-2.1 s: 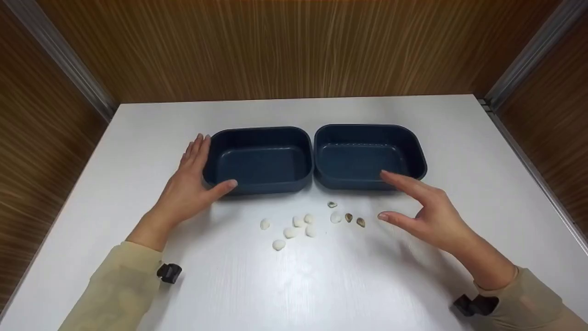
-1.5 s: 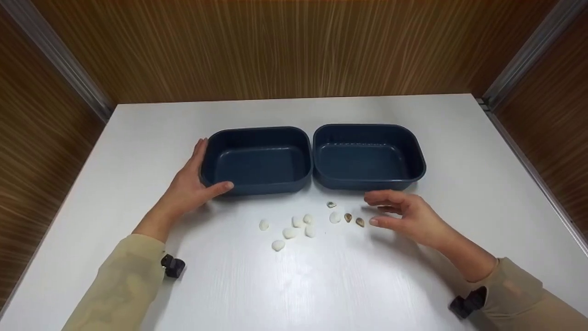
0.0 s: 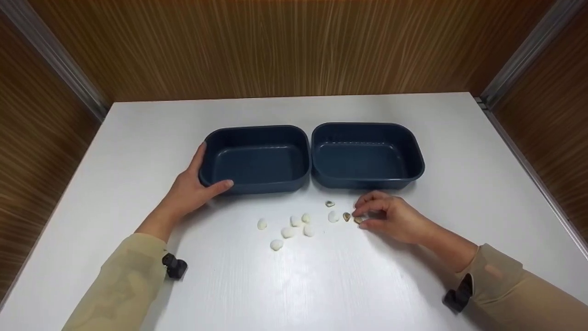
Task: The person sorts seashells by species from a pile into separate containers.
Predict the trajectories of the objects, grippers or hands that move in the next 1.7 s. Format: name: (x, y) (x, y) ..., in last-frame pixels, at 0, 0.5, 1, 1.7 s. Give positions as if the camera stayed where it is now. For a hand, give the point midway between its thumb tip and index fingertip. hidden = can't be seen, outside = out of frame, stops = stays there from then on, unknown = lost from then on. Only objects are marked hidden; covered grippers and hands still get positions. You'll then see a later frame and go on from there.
small brown and white seashell: (358, 220) (359, 220) (359, 220) (344, 189)
right hand: (361, 220) (363, 220) (365, 220) (349, 190)

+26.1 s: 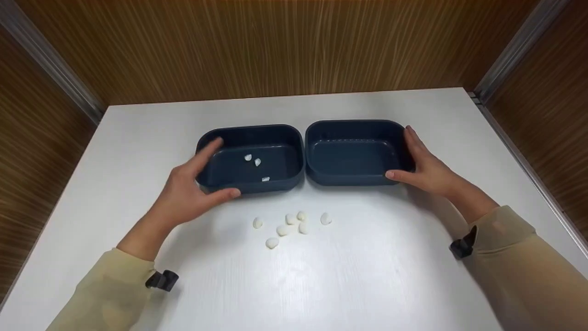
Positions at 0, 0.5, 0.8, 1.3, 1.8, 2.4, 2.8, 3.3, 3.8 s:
round white seashell: (257, 222) (257, 222) (257, 222) (257, 222) (258, 222) (259, 225) (263, 223) (286, 188) (311, 153)
left hand: (235, 164) (266, 210) (267, 218) (265, 222) (263, 223) (264, 224) (271, 223) (293, 190) (316, 155)

